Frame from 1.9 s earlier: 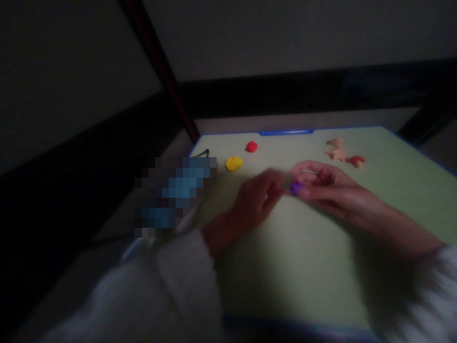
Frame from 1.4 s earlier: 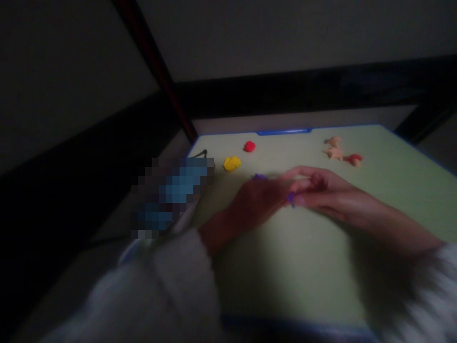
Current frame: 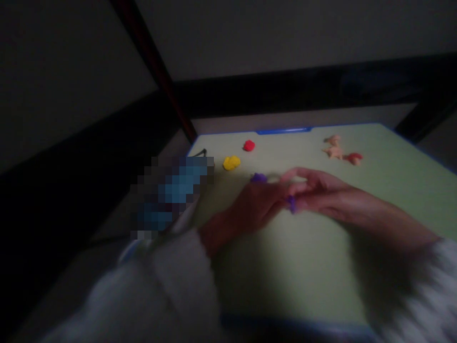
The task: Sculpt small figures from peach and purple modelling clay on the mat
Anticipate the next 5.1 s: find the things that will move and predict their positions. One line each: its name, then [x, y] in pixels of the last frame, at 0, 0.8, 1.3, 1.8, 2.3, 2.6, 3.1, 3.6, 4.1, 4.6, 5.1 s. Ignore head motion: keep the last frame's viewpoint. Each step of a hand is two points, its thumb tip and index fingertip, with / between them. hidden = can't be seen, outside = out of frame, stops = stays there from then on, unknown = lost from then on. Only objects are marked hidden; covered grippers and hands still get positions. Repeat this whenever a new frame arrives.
left hand: [288, 203]/[286, 204] [290, 209]/[290, 203] [285, 196]/[287, 200] [291, 212]/[284, 205] [291, 205]/[285, 208] [292, 209]/[286, 209] [285, 205]/[290, 201] [288, 209]/[284, 207] [289, 207]/[286, 206] [289, 210]/[285, 212] [290, 215]/[287, 209]

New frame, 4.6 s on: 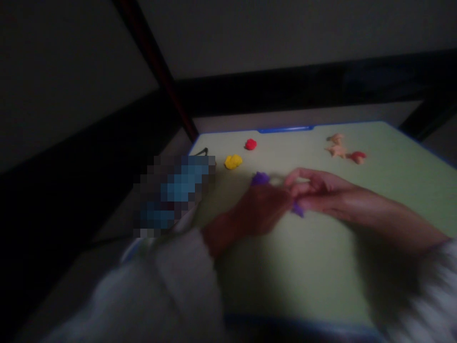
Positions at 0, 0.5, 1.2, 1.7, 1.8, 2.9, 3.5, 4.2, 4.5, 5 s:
small purple clay piece: [298, 209] [297, 207] [296, 208] [297, 206] [297, 207] [298, 208] [300, 199] [290, 182] [293, 187] [294, 192]
left hand: [292, 209]/[287, 211] [294, 214]/[290, 208] [289, 208]/[287, 210] [292, 209]/[290, 205] [295, 212]/[290, 203] [293, 209]/[287, 209] [303, 195]/[290, 199] [293, 188]/[284, 194] [295, 191]/[288, 197] [297, 197]/[289, 202]
right hand: [298, 208]/[288, 188] [296, 207]/[286, 187] [298, 207]/[286, 186] [296, 205]/[286, 185] [296, 205]/[286, 185] [297, 206]/[284, 184] [298, 195]/[293, 167] [305, 178]/[305, 179] [300, 191]/[297, 191] [300, 190]/[303, 196]

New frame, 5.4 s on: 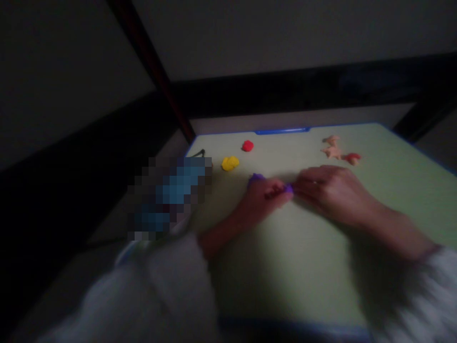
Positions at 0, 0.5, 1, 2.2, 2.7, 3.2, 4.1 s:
left hand: [291, 197]/[285, 199] [291, 198]/[286, 201] [284, 187]/[281, 195] [289, 195]/[284, 199] [289, 197]/[283, 200] [289, 193]/[281, 193] [287, 192]/[284, 190]

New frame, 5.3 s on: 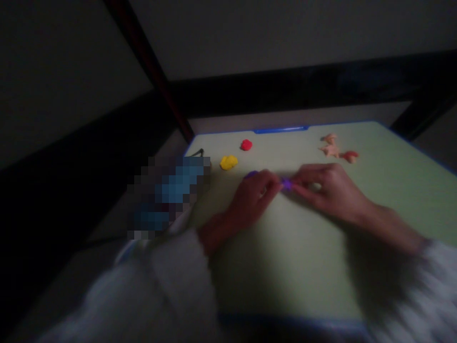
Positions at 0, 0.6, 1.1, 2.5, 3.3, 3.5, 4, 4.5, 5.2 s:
small purple clay piece: [286, 184] [287, 194] [291, 185] hidden hidden hidden [291, 186] [291, 186] hidden
large purple clay lump: [251, 175] [251, 175] hidden [280, 197] [288, 207] [287, 197] [261, 176] [252, 185] [239, 185]
medium purple clay piece: hidden hidden hidden hidden [314, 201] [348, 171] [307, 177] [299, 179] [287, 180]
left hand: [280, 187]/[278, 191] [279, 197]/[276, 201] [270, 181]/[268, 189] [284, 197]/[275, 209] [287, 186]/[290, 220] [279, 180]/[286, 211] [267, 172]/[266, 176] [261, 179]/[257, 192] [269, 184]/[271, 166]
right hand: [291, 186]/[291, 190] [292, 196]/[288, 201] [297, 185]/[297, 188] [270, 215]/[281, 197] [293, 196]/[301, 219] [337, 152]/[330, 182] [304, 161]/[303, 161] [305, 166]/[318, 192] [284, 180]/[287, 170]

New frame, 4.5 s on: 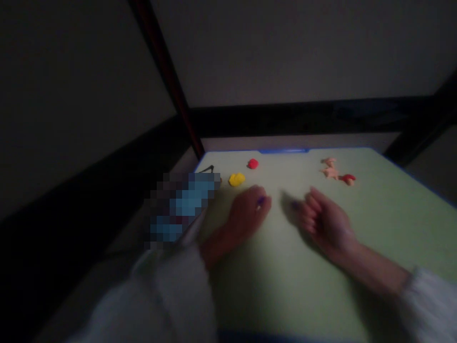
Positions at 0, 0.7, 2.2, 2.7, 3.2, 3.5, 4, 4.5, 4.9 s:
large purple clay lump: [261, 202] [250, 202] stops
medium purple clay piece: [303, 198] [292, 200] hidden hidden [282, 215] [288, 213] [281, 204] [288, 207] [278, 204]
left hand: [267, 197]/[264, 208] [275, 202]/[278, 186] [261, 215]/[257, 191] [270, 200]/[285, 191] unknown
right hand: [308, 187]/[320, 212] [289, 199]/[292, 190] [265, 249]/[253, 202] [259, 258]/[246, 207] [283, 218]/[267, 193] [291, 212]/[276, 192] [290, 207]/[281, 202] [283, 213]/[282, 205] [295, 192]/[290, 195]

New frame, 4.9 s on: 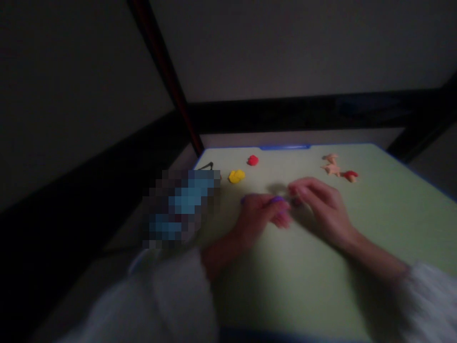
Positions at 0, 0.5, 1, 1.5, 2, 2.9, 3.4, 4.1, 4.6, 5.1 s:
medium purple clay piece: [278, 201] [279, 208] [287, 209] [288, 211] [285, 201] [284, 206] [288, 211] [288, 210] [282, 205] [288, 211]
left hand: [289, 202]/[290, 213] [296, 214]/[292, 215] [286, 204]/[282, 215] [284, 199]/[283, 216] [277, 192]/[274, 210] [281, 195]/[275, 213] [284, 197]/[281, 215] [282, 198]/[280, 215] [279, 193]/[274, 210] [286, 200]/[282, 216]
right hand: [297, 189]/[291, 192] [282, 206]/[282, 208] [283, 202]/[292, 222] [287, 202]/[294, 224] [276, 206]/[285, 218] [280, 206]/[288, 225] [285, 202]/[293, 226] [287, 199]/[291, 223] [274, 218]/[286, 223] [284, 199]/[294, 216]

